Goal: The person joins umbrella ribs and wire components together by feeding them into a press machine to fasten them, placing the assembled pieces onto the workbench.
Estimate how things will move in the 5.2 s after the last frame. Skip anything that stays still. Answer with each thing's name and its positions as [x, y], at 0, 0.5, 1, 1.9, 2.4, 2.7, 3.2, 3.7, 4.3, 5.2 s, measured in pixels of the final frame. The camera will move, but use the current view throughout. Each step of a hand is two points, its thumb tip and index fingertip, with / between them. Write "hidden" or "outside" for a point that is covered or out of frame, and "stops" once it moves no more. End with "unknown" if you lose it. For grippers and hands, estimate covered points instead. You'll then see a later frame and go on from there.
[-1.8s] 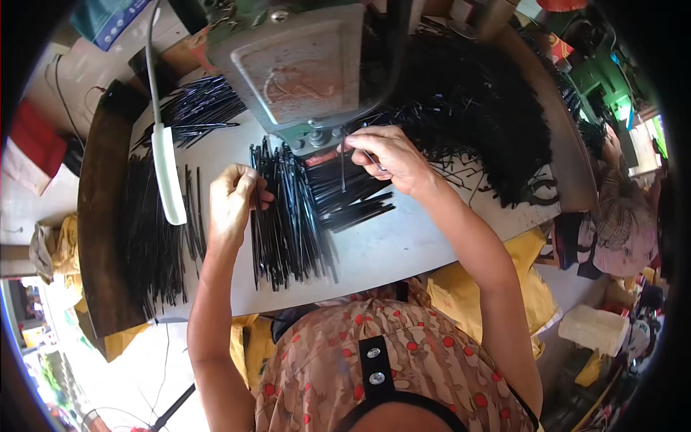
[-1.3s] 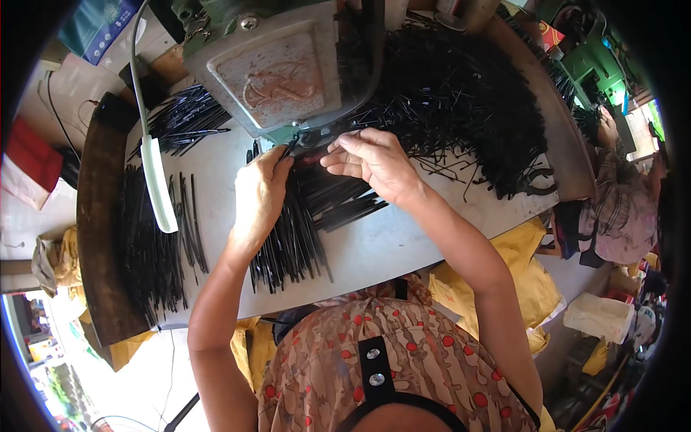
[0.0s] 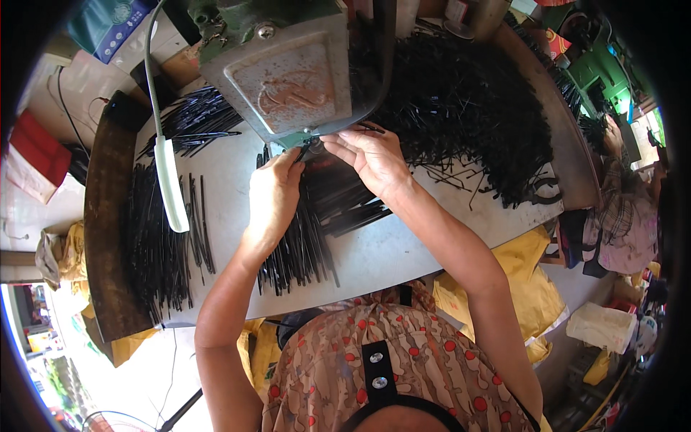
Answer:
black umbrella rib assembly: [294, 160] [290, 180] [290, 186] [293, 144] [311, 148] [315, 177] [285, 204] [291, 193] [298, 196] [300, 194]
short black rib strut: [345, 133] [360, 161] [347, 142] hidden hidden hidden hidden hidden hidden hidden
thin black wire rod: hidden hidden hidden hidden hidden hidden [413, 149] [381, 211] [384, 200] [387, 197]
left hand: [298, 165]/[297, 146] [285, 195]/[285, 202] [312, 194]/[301, 166] [285, 138]/[294, 146] [279, 140]/[288, 146] [288, 157]/[291, 153] [279, 168]/[280, 171] [300, 177]/[298, 166] [307, 172]/[306, 156] unknown
right hand: [344, 131]/[339, 126] [343, 169]/[347, 173] [350, 133]/[340, 138] [348, 121]/[340, 121] [445, 194]/[432, 174] [496, 175]/[491, 160] [406, 159]/[413, 152] [327, 156]/[329, 165] [327, 151]/[328, 158] [326, 146]/[327, 154]

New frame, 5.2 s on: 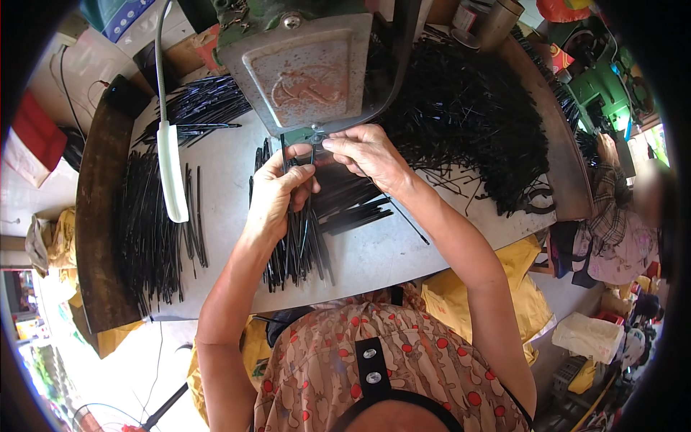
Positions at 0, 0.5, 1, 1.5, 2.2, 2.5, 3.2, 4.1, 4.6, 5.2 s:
black umbrella rib assembly: [300, 190] [301, 189] [300, 190] [306, 194] [301, 201] [310, 201] hidden hidden hidden hidden
thin black wire rod: [387, 198] [387, 198] [382, 204] [349, 208] [326, 201] [338, 209] hidden hidden hidden hidden
right hand: [330, 144]/[330, 152] [329, 144]/[330, 153] [329, 147]/[330, 156] [325, 146]/[324, 159] [317, 145]/[319, 159] [351, 145]/[351, 153] [414, 147]/[406, 131] [451, 141]/[454, 138] [408, 173]/[408, 171] [409, 154]/[410, 150]

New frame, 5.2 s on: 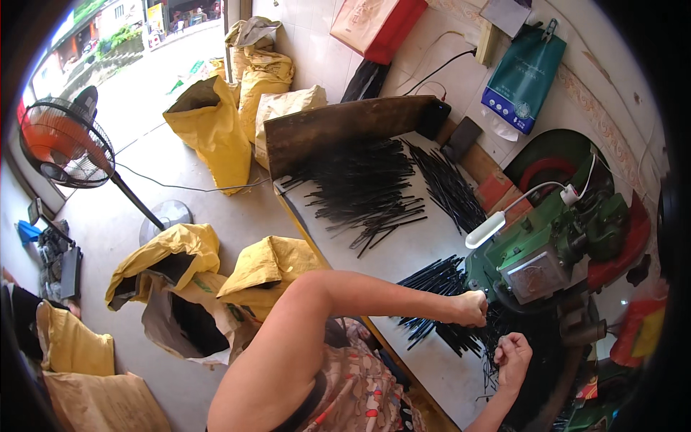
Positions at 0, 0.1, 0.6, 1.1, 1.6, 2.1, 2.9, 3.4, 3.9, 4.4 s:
short black rib strut: [488, 315] [489, 317] [481, 316] [468, 284] [475, 285] [477, 286] [481, 305] [491, 304] stops
black umbrella rib assembly: hidden hidden hidden hidden hidden hidden [433, 288] [459, 276] stops
left hand: [479, 325]/[474, 324] [482, 325]/[478, 324] [479, 318]/[468, 319] [458, 281]/[459, 280] [465, 284]/[466, 280] [468, 285]/[470, 281] [443, 293]/[436, 286] [460, 281]/[467, 276] stops
right hand: [502, 340]/[504, 339] [510, 333]/[510, 332] [494, 317]/[491, 315] [482, 305]/[476, 305] [483, 302]/[478, 302] [483, 300]/[478, 300] [492, 303]/[485, 304] [494, 304]/[490, 301] stops

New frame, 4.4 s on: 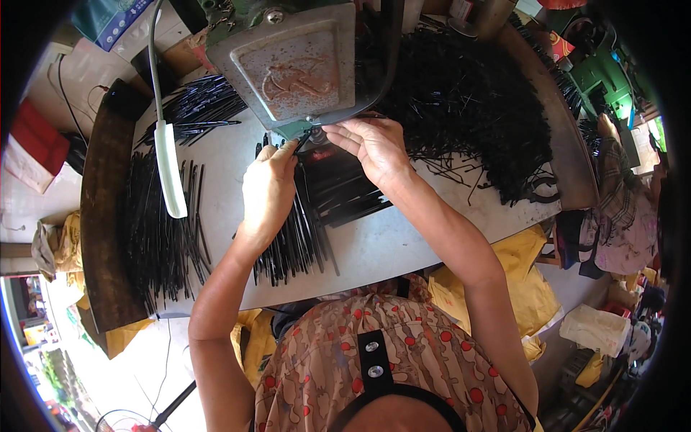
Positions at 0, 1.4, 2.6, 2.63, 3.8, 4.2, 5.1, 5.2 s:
black umbrella rib assembly: [287, 156] [295, 138] [316, 144] [317, 146] [296, 181] stops
thin black wire rod: hidden hidden [488, 131] [485, 129] [370, 203] [380, 190] stops
left hand: [292, 160]/[294, 144] [285, 131]/[297, 139] [286, 133]/[295, 139] [285, 135]/[293, 139] [308, 160]/[307, 146] stops
right hand: [346, 117]/[338, 117] [355, 111]/[344, 112] [486, 133]/[485, 121] [485, 131]/[483, 121] [331, 144]/[329, 136] [327, 134]/[327, 144] stops

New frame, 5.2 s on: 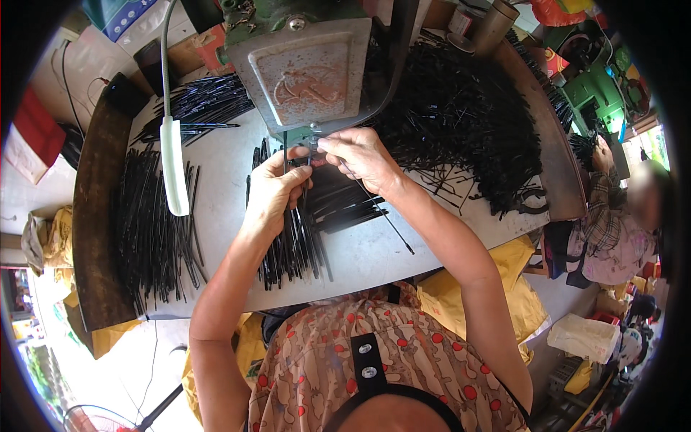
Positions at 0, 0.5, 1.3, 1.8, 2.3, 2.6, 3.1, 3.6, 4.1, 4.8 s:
thin black wire rod: [374, 202] [355, 204] [342, 203] [338, 206] [330, 208] [316, 205] hidden hidden hidden hidden
short black rib strut: hidden hidden hidden hidden hidden hidden hidden [340, 180] [341, 182] [327, 165]
small black wire link: hidden hidden hidden hidden hidden hidden hidden [393, 146] [395, 146] [361, 144]
left hand: [309, 168]/[306, 157] [310, 161]/[294, 164] [314, 155]/[297, 156] [313, 152]/[296, 153] [313, 154]/[296, 155] [309, 154]/[295, 154] [246, 192]/[240, 179] [329, 191]/[333, 180] [330, 195]/[335, 185] [323, 176]/[325, 173]
right hand: [324, 144]/[324, 154] [325, 149]/[324, 158] [320, 144]/[322, 159] [317, 142]/[319, 158] [320, 142]/[319, 155] [388, 138]/[383, 142] [397, 159]/[403, 163] [398, 156]/[399, 158] [403, 152]/[408, 155] [368, 152]/[368, 148]

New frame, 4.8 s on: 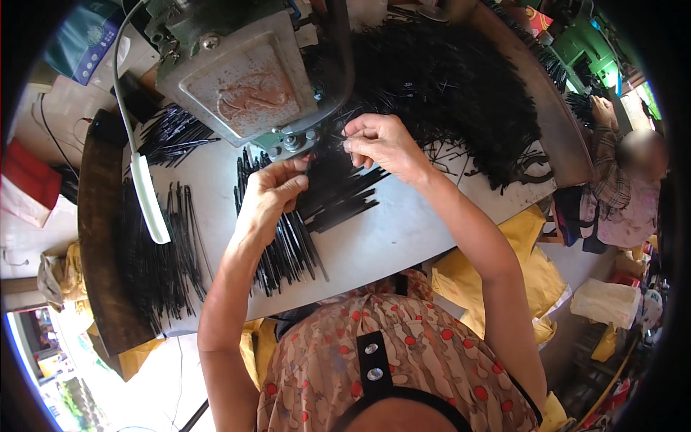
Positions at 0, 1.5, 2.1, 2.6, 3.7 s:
short black rib strut: [309, 164] [281, 153] [282, 146] [310, 159] [352, 169]
small black wire link: [341, 137] [307, 134] [306, 133] hidden hidden
left hand: [306, 176]/[308, 173] [279, 163]/[279, 150] [276, 159]/[276, 146] [291, 153]/[292, 158] [242, 202]/[237, 206]
right hand: [349, 144]/[349, 140] [324, 124]/[320, 126] [321, 123]/[317, 125] [324, 130]/[320, 130] [343, 163]/[342, 166]

